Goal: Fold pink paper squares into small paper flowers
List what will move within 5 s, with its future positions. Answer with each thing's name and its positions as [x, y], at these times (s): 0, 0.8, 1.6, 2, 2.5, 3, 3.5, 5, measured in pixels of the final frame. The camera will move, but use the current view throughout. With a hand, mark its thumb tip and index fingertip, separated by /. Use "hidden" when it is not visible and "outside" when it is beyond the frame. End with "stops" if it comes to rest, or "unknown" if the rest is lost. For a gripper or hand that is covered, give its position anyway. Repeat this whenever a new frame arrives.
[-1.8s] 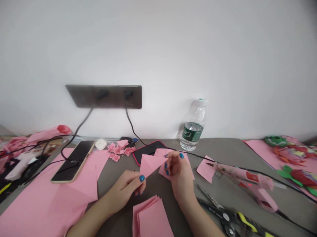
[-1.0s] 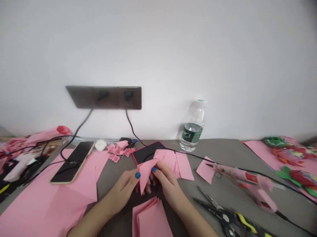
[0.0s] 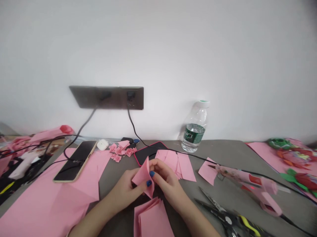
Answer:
small pink paper square: [144, 176] [145, 170] [149, 171] [147, 172] [142, 181] [142, 182] [142, 184] [140, 187]
left hand: [148, 180]/[149, 186] [142, 165]/[146, 164] [147, 172]/[148, 165] [146, 170]/[144, 178] [145, 169]/[149, 176] [145, 169]/[146, 179] [145, 170]/[146, 180] [143, 169]/[142, 183]
right hand: [148, 172]/[147, 171] [149, 167]/[148, 170] [153, 164]/[155, 156] [152, 165]/[152, 170] [148, 171]/[149, 178] [148, 170]/[149, 178] [148, 172]/[149, 178] [146, 172]/[150, 182]

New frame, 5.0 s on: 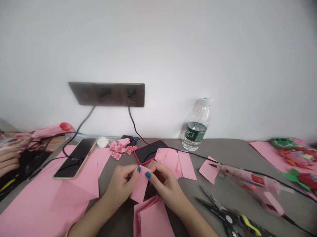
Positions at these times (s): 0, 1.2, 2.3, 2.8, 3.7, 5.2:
small pink paper square: [141, 185] [145, 189] [148, 180] [161, 165] [149, 173] [146, 168]
left hand: [143, 167]/[142, 181] [144, 177]/[134, 185] [141, 176]/[132, 185] [141, 176]/[130, 186] [142, 169]/[132, 182] [141, 163]/[142, 166]
right hand: [147, 171]/[151, 180] [147, 169]/[149, 174] [157, 161]/[157, 170] [172, 153]/[169, 163] [154, 160]/[155, 170] [147, 168]/[149, 171]

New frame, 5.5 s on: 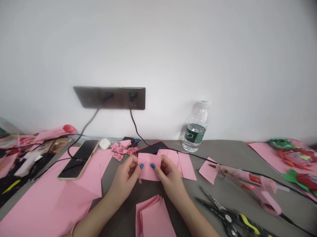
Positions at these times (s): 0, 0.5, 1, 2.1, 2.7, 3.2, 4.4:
small pink paper square: [149, 167] [152, 171] [149, 170] [145, 177] [147, 177] [148, 174] [150, 161]
left hand: [141, 165]/[138, 170] [142, 162]/[146, 167] [149, 168]/[148, 176] [148, 166]/[155, 171] [150, 171]/[152, 177] [151, 173]/[153, 178] [142, 162]/[140, 161]
right hand: [153, 163]/[155, 168] [160, 168]/[155, 170] [152, 164]/[152, 168] [150, 167]/[151, 174] [151, 165]/[153, 174] [153, 163]/[157, 173] [158, 160]/[163, 169]

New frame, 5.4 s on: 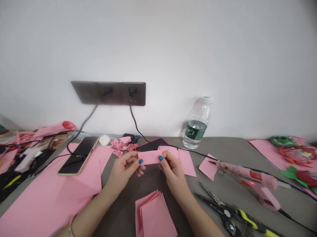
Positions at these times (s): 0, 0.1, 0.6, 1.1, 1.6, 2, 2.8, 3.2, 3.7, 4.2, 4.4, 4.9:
small pink paper square: [150, 157] [150, 158] [148, 160] [144, 165] [146, 172] [146, 171] [146, 168] [146, 168] [146, 182] [148, 174] [149, 173] [151, 166]
left hand: [143, 159]/[141, 157] [143, 160]/[141, 158] [145, 158]/[143, 161] [149, 165]/[144, 173] [149, 170]/[147, 179] [147, 170]/[146, 181] [146, 166]/[146, 174] [148, 166]/[147, 176] [149, 170]/[150, 183] [149, 168]/[151, 185] [149, 168]/[152, 185] [148, 165]/[152, 176]
right hand: [160, 155]/[163, 165] [160, 155]/[163, 165] [158, 156]/[161, 166] [153, 161]/[157, 171] [149, 165]/[151, 169] [150, 167]/[150, 169] [154, 160]/[152, 164] [153, 159]/[153, 165] [148, 164]/[151, 172] [152, 159]/[154, 168] [154, 159]/[156, 166] [154, 158]/[155, 159]

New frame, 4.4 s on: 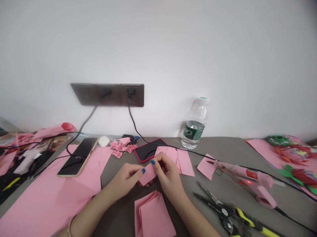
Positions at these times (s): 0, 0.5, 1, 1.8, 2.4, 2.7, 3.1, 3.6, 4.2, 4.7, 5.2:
small pink paper square: [148, 173] [150, 167] [152, 164] [151, 161] [151, 165] [149, 166] [145, 164] [144, 165] [146, 163] [153, 160] [149, 159]
left hand: [148, 169]/[151, 185] [147, 165]/[152, 176] [147, 168]/[148, 183] [142, 161]/[141, 162] [144, 165]/[147, 165] [144, 164]/[144, 167] [142, 161]/[140, 164] [148, 169]/[144, 166] [145, 162]/[142, 161] [137, 163]/[145, 160] [138, 164]/[143, 162]
right hand: [153, 159]/[154, 167] [153, 159]/[153, 160] [152, 159]/[155, 166] [152, 160]/[159, 168] [146, 164]/[150, 170] [146, 165]/[150, 170] [149, 164]/[153, 170] [147, 173]/[152, 177] [154, 159]/[153, 158] [160, 161]/[152, 162] [159, 163]/[153, 162]

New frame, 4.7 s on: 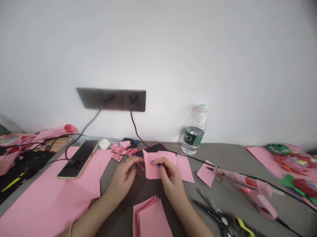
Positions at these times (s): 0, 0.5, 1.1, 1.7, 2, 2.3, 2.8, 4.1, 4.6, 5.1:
small pink paper square: [153, 165] [149, 163] [147, 163] [147, 167] [144, 169] [142, 162] [147, 159] [148, 163] [147, 165] [148, 167]
left hand: [137, 167]/[145, 164] [138, 168]/[143, 166] [141, 171]/[146, 173] [132, 159]/[140, 159] [139, 161]/[138, 164] [133, 157]/[135, 155] [136, 166]/[139, 164] [141, 170]/[143, 175] [138, 167]/[141, 159] [143, 168]/[145, 168]
right hand: [160, 166]/[152, 166] [159, 167]/[153, 166] [154, 166]/[152, 162] [155, 168]/[153, 168] [154, 171]/[152, 169] [155, 168]/[152, 167] [158, 163]/[158, 164] [154, 166]/[156, 160] [153, 166]/[154, 169] [151, 168]/[151, 168]

